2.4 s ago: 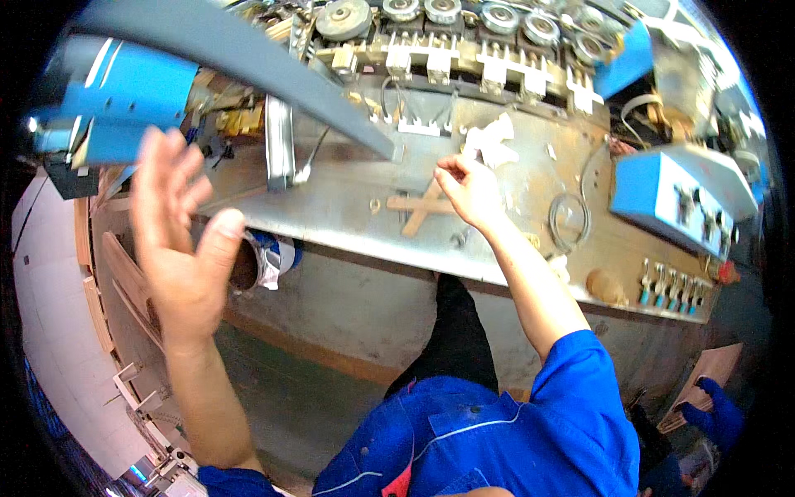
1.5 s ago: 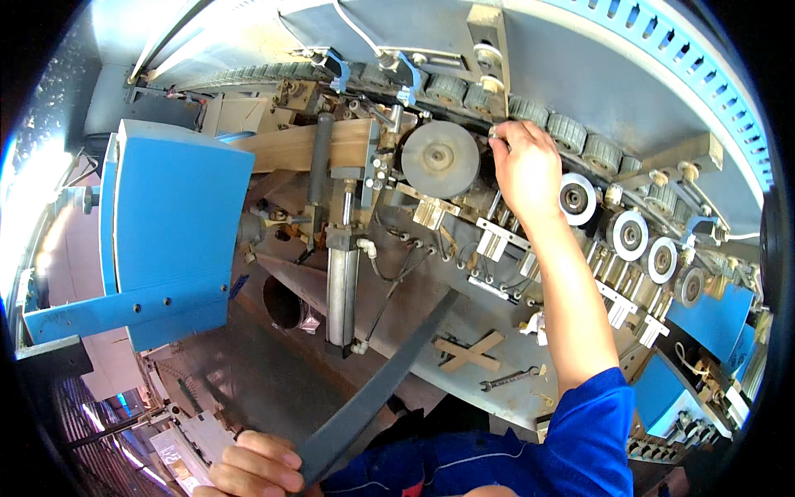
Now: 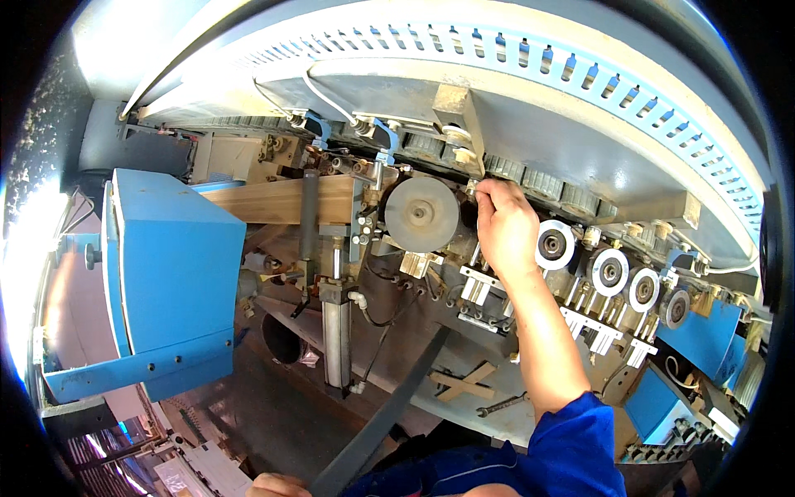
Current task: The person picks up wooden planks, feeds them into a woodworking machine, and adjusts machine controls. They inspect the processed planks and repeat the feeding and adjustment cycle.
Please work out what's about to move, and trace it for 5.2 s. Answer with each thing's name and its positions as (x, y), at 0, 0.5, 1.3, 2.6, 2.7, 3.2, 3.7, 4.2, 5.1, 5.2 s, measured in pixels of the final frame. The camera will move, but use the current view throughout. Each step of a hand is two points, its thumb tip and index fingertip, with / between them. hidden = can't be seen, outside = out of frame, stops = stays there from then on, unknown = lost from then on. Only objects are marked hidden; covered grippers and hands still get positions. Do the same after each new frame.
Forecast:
left hand: outside outside outside outside outside (323, 455)/(324, 437) (274, 447)/(277, 447) (230, 345)/(235, 342) (231, 275)/(236, 277) (229, 275)/(234, 277)
right hand: (481, 195)/(484, 190) (482, 194)/(485, 189) (488, 195)/(490, 187) (486, 238)/(493, 229) (484, 296)/(493, 290) (427, 435)/(432, 430) (399, 430)/(402, 432) (276, 300)/(288, 296) (277, 291)/(285, 295) (276, 291)/(285, 295)

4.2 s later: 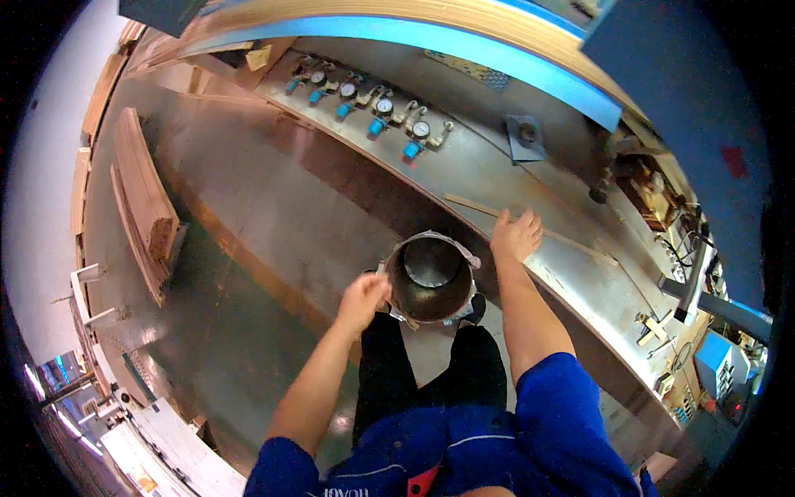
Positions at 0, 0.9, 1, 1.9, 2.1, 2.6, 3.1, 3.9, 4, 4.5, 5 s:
left hand: (386, 283)/(387, 278) (411, 153)/(419, 159) (409, 152)/(417, 158) (417, 156)/(417, 160) (412, 154)/(416, 158) (419, 163)/(408, 154) (415, 168)/(410, 162) (226, 369)/(228, 368) (195, 324)/(198, 321) (134, 248)/(139, 251) (145, 226)/(149, 232)

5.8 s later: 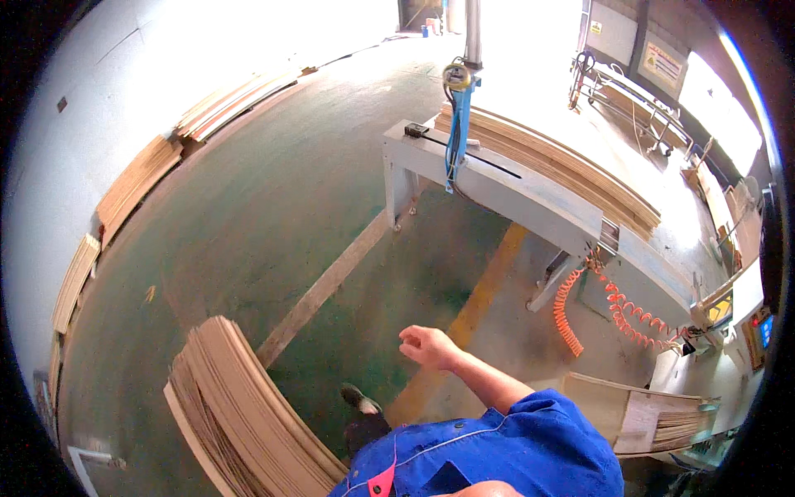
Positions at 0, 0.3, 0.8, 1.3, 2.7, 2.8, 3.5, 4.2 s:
bundle of long wooden planks: hidden hidden (530, 146) (530, 146) (493, 129) (494, 130) (498, 118) (520, 118)
left hand: (339, 491)/(337, 494) (277, 393)/(277, 397) (243, 214)/(243, 214) (288, 180)/(283, 181) (444, 113)/(443, 119) (443, 114)/(441, 120) (425, 100)/(419, 111) (527, 132)/(520, 141)
right hand: (407, 346)/(408, 336) (390, 274)/(397, 270) (363, 189)/(369, 191) (383, 125)/(388, 128) (415, 112)/(415, 116) (417, 112)/(416, 116) (441, 103)/(440, 108) (416, 84)/(418, 100)

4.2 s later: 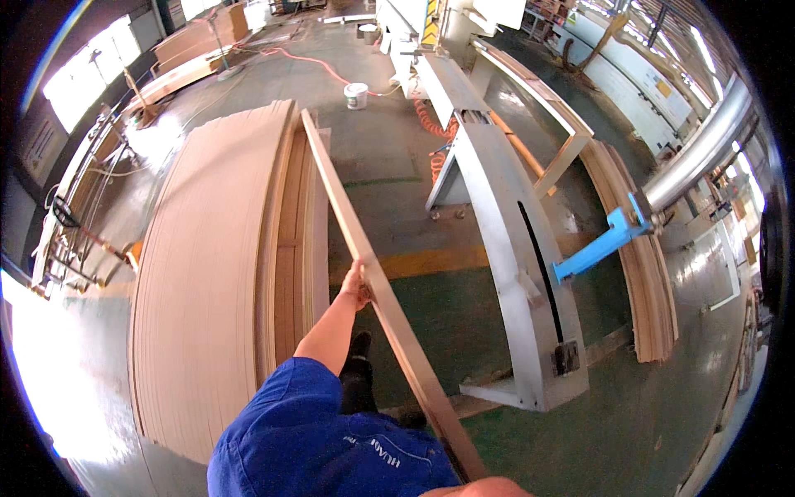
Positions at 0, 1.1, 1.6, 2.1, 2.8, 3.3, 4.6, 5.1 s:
bundle of long wooden planks: (369, 267) (514, 157) (499, 158) (515, 258) (495, 312) (498, 289) (487, 237) (487, 237)
single long wooden plank: hidden hidden hidden hidden hidden hidden (573, 231) (577, 248)
left hand: (361, 259)/(374, 273) (462, 122)/(500, 117) (474, 123)/(503, 120) (478, 121)/(492, 132) (542, 255)/(524, 270) (535, 267)/(530, 266) (564, 369)/(575, 358) (560, 299)/(573, 279)
right hand: (484, 493)/(478, 468) outside unknown

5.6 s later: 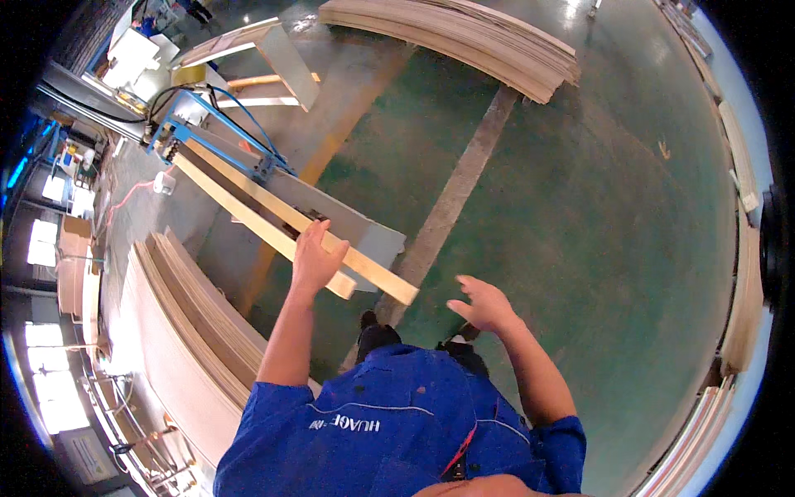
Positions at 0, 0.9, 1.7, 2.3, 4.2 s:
single long wooden plank: (276, 206) (257, 151) (203, 149) (186, 137) hidden
left hand: (343, 243)/(324, 220) (356, 147)/(322, 140) (233, 150)/(216, 167) (204, 141)/(200, 155) outside
right hand: (449, 305)/(459, 277) (563, 183)/(566, 183) (394, 24)/(395, 27) (359, 45)/(362, 45) outside

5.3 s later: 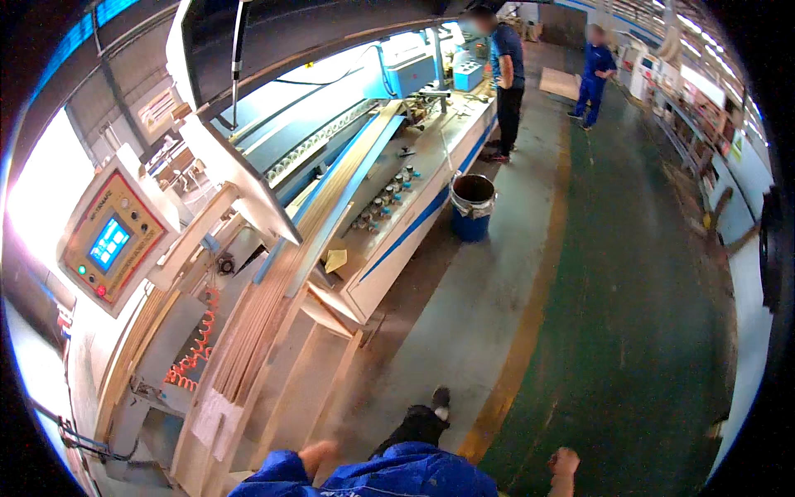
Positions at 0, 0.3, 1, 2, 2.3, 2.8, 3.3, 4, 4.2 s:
left hand: (348, 452)/(345, 442) (391, 404)/(383, 407) (466, 245)/(461, 255) (454, 157)/(436, 163) (457, 161)/(438, 165) stops
right hand: (561, 450)/(557, 453) (588, 364)/(590, 366) (598, 254)/(601, 256) (476, 127)/(482, 133) (474, 126)/(482, 133) unknown

